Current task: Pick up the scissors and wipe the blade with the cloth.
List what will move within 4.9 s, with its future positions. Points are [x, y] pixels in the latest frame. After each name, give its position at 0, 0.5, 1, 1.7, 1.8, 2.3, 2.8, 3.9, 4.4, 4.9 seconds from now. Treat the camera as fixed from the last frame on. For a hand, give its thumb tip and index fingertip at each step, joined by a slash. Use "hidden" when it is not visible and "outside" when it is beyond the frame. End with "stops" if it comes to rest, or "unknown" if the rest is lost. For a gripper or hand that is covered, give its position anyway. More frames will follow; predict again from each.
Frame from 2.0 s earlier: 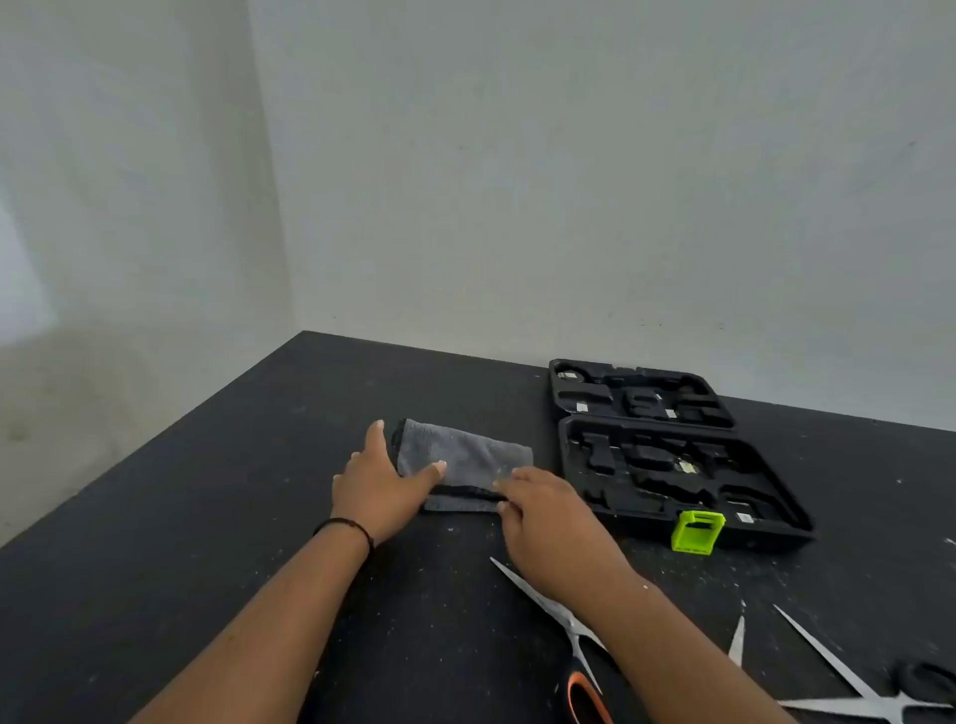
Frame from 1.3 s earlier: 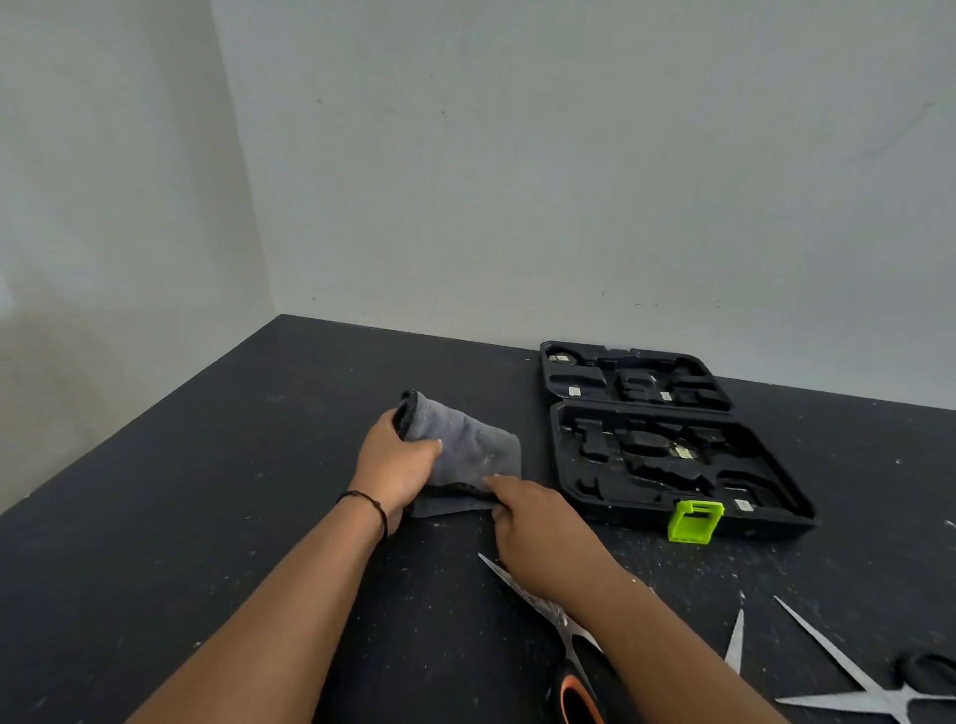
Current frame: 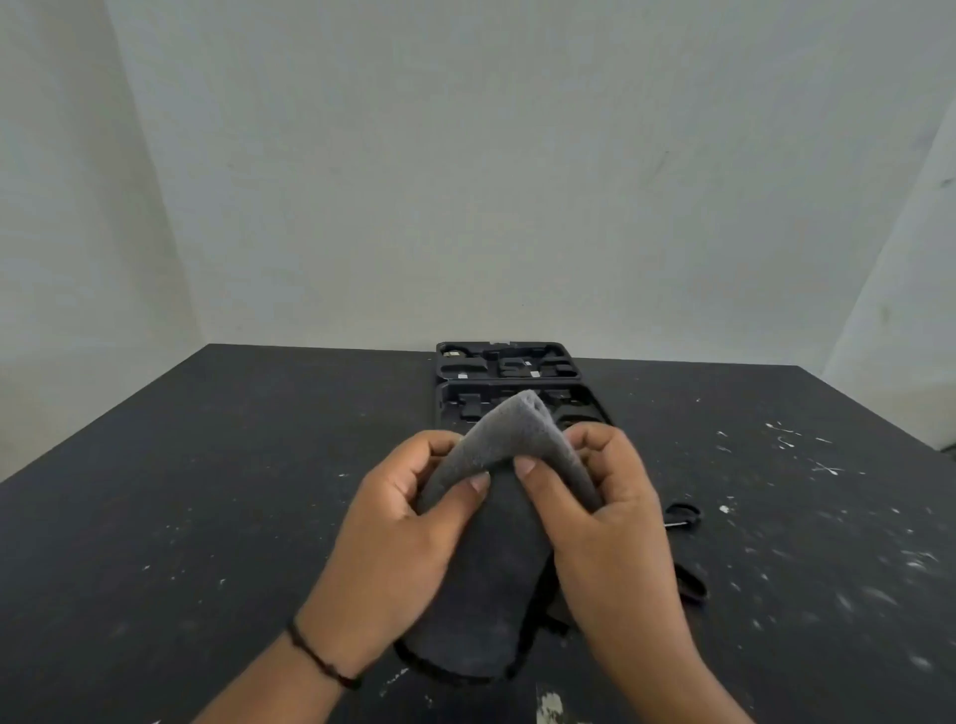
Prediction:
grey cloth: [496, 549] [603, 574] [577, 556] [423, 440] [401, 432] [423, 422] [412, 434] [411, 441] [410, 444] [422, 446]
scissors with orange and black handles: [424, 510] [424, 510] [439, 513] [324, 386] [319, 373] [367, 386] [369, 412] [376, 424] [381, 429] [382, 431]
left hand: [488, 473]/[496, 461] [503, 515]/[521, 535] [441, 544]/[413, 537] [333, 392]/[332, 396] [333, 378]/[333, 385] [380, 391]/[376, 409] [381, 419]/[375, 430] [389, 434]/[377, 452] [395, 441]/[384, 456] [392, 441]/[380, 459]
right hand: [519, 458]/[541, 455] [630, 483]/[621, 473] [588, 456]/[582, 451] [430, 367]/[426, 355] [400, 360]/[402, 350] [430, 381]/[416, 358] [394, 405]/[407, 395] [403, 440]/[391, 412] [398, 438]/[391, 421] [415, 448]/[408, 425]

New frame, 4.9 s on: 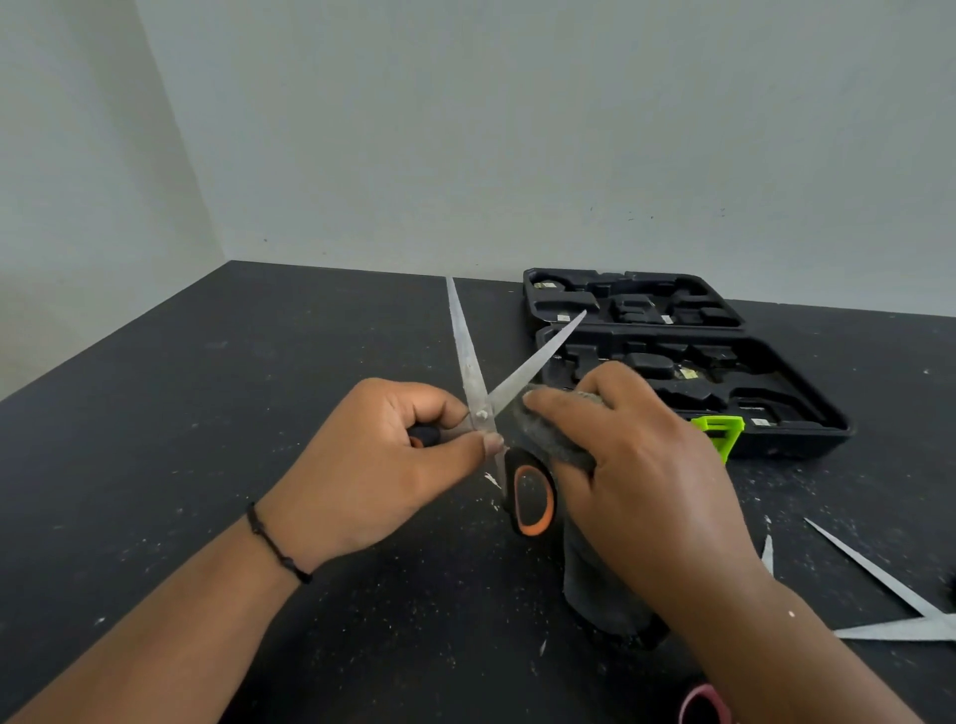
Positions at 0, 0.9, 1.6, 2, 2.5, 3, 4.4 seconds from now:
grey cloth: [550, 445] [537, 460] [539, 451] [538, 457] [545, 447] [542, 463] [563, 446]
scissors with orange and black handles: [482, 415] [484, 423] [487, 428] [482, 421] [491, 431] stops
right hand: [537, 447]/[525, 405] [527, 449]/[496, 419] [532, 444]/[501, 407] [529, 454]/[497, 409] [541, 439]/[516, 399] [532, 450]/[496, 417] [552, 438]/[525, 402]

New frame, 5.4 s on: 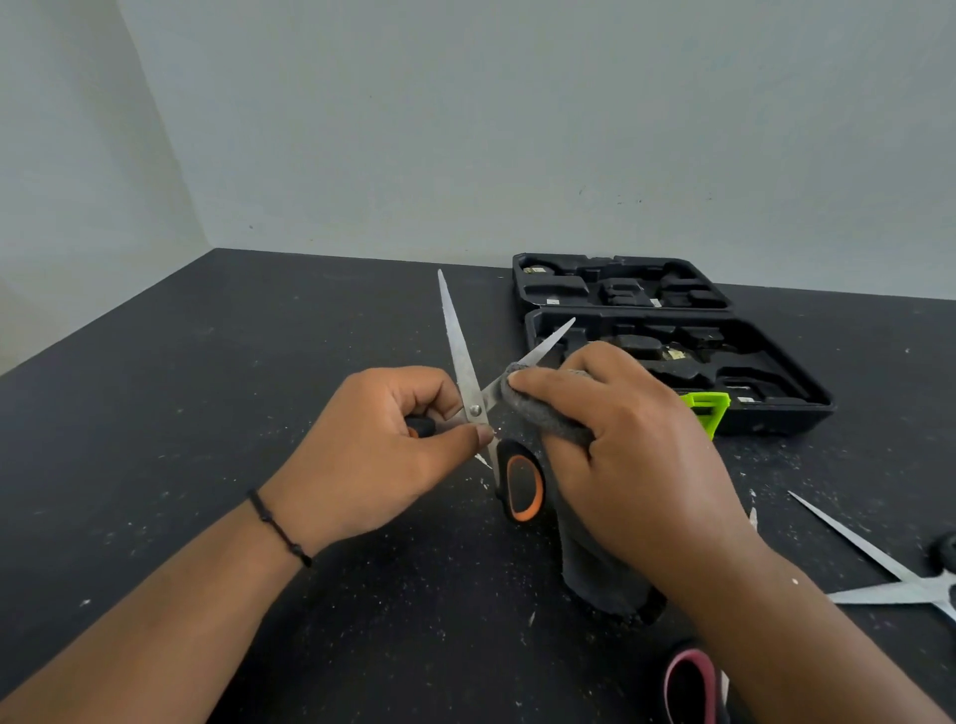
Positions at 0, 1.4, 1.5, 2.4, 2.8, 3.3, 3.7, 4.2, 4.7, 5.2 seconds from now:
grey cloth: [550, 422] [569, 489] [576, 486] [572, 483] [580, 459] [610, 425] [542, 410] [560, 403] [575, 572] [603, 439]
scissors with orange and black handles: [475, 411] [475, 406] [480, 410] [471, 407] [473, 406] [473, 407] [465, 396] [461, 398] [473, 400] [446, 374]
left hand: [494, 429]/[465, 445] [494, 428]/[465, 443] [497, 432]/[468, 445] [489, 430]/[462, 442] [498, 431]/[464, 435] [494, 429]/[461, 432] [487, 418]/[456, 435] [476, 414]/[453, 430] [476, 425]/[454, 438] [474, 393]/[442, 412]
right hand: [541, 414]/[508, 372] [557, 399]/[521, 341] [568, 385]/[542, 331] [567, 386]/[534, 332] [594, 369]/[560, 311] [647, 331]/[621, 275] [538, 397]/[516, 349] [544, 364]/[532, 336] [530, 434]/[493, 393] [622, 347]/[596, 304]

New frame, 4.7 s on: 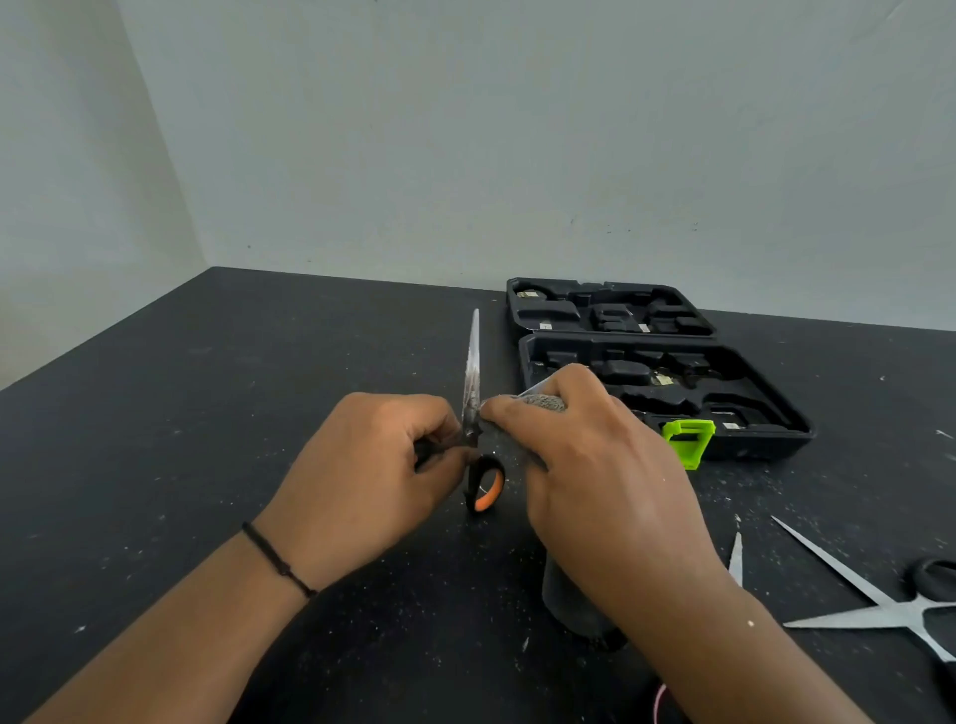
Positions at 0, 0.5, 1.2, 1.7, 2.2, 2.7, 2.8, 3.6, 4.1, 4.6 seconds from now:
grey cloth: [568, 597] [595, 466] [577, 534] [595, 458] [600, 483] [555, 549] [581, 509] [468, 516] [462, 517] [399, 456]
scissors with orange and black handles: [471, 427] [445, 403] [466, 425] [465, 424] [474, 445] [471, 435] [471, 439] [487, 412] [497, 413] [564, 378]
left hand: [473, 452]/[452, 464] [472, 421]/[441, 439] [487, 457]/[450, 467] [494, 443]/[461, 458] [494, 463]/[477, 471] [495, 457]/[467, 468] [494, 457]/[466, 469] [504, 431]/[502, 447] [489, 388]/[499, 431] [410, 380]/[407, 363]
right hand: [525, 460]/[489, 420] [613, 379]/[588, 337] [537, 421]/[504, 386] [597, 374]/[578, 324] [615, 375]/[599, 336] [528, 404]/[520, 385] [577, 382]/[569, 351] [522, 401]/[524, 408] [512, 430]/[498, 422] [575, 396]/[556, 392]

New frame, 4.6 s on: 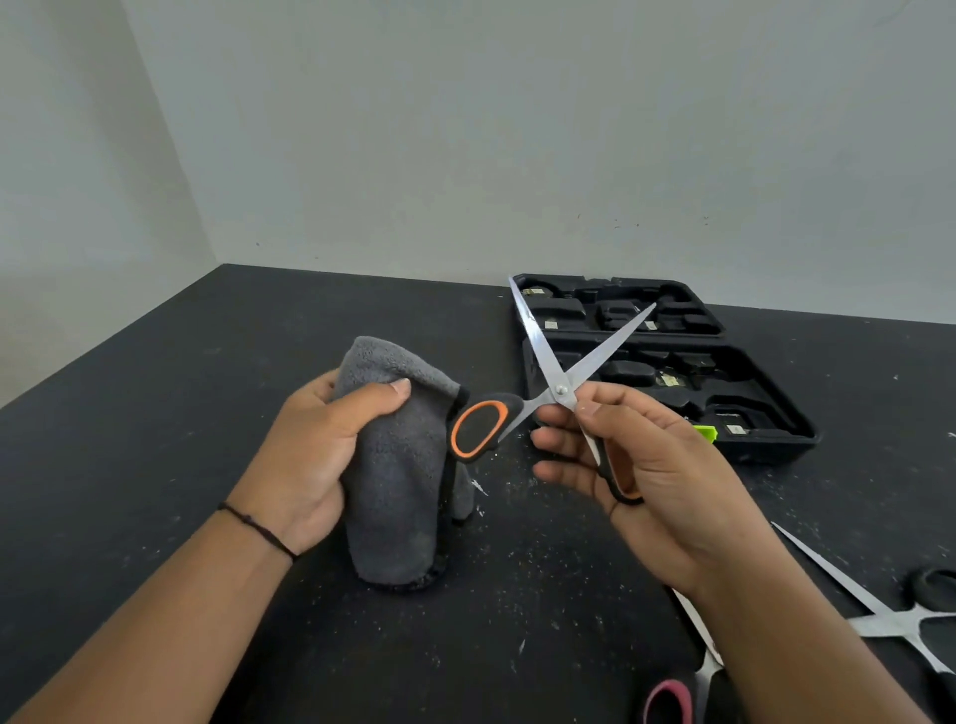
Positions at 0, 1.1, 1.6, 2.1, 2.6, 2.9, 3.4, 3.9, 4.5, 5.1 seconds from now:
grey cloth: [400, 463] [379, 450] [390, 472] [491, 445] [462, 401] [459, 396] [475, 417] [476, 410] [471, 432] [473, 412]
scissors with orange and black handles: [562, 390] [533, 422] [541, 425] [534, 431] [525, 437] [526, 435] stops
left hand: [411, 388]/[409, 371] [362, 380]/[381, 366] [417, 385]/[379, 326] [500, 455]/[509, 405] [479, 435]/[489, 413] [475, 433]/[487, 410] [496, 451]/[509, 422] [497, 444]/[511, 418] [482, 429]/[492, 392] [493, 449]/[513, 418]
right hand: [573, 407]/[554, 403] [546, 435]/[529, 430] [552, 439]/[534, 432] [541, 448]/[519, 438] [543, 447]/[518, 441] [545, 445]/[520, 442] [545, 444]/[524, 441] [547, 446]/[523, 448] [551, 440]/[528, 434] [546, 439]/[521, 439]

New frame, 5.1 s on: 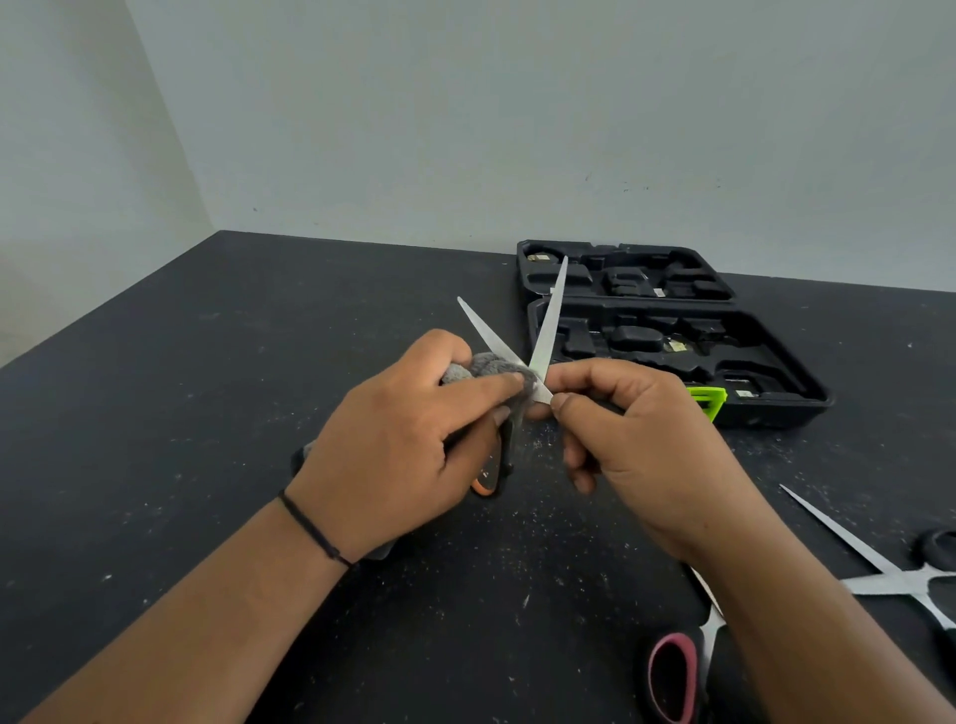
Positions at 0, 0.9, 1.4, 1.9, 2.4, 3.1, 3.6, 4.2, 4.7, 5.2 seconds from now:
grey cloth: [478, 369] [469, 392] [471, 417] [442, 392] [468, 412] [456, 401] [435, 386] [429, 382] [437, 397] [416, 380]
left hand: [498, 406]/[519, 375] [489, 390]/[502, 363] [494, 403]/[507, 375] [466, 373]/[476, 340] [489, 398]/[506, 367] [484, 380]/[490, 345] [462, 362]/[471, 328] [458, 359]/[470, 328] [468, 367]/[479, 338] [444, 350]/[456, 318]
right hand: [553, 397]/[527, 395] [545, 394]/[525, 401] [542, 395]/[526, 403] [540, 396]/[522, 405] [542, 392]/[524, 406] [546, 392]/[528, 406] [541, 399]/[520, 409] [542, 395]/[522, 408] [541, 393]/[519, 410] [538, 400]/[515, 416]

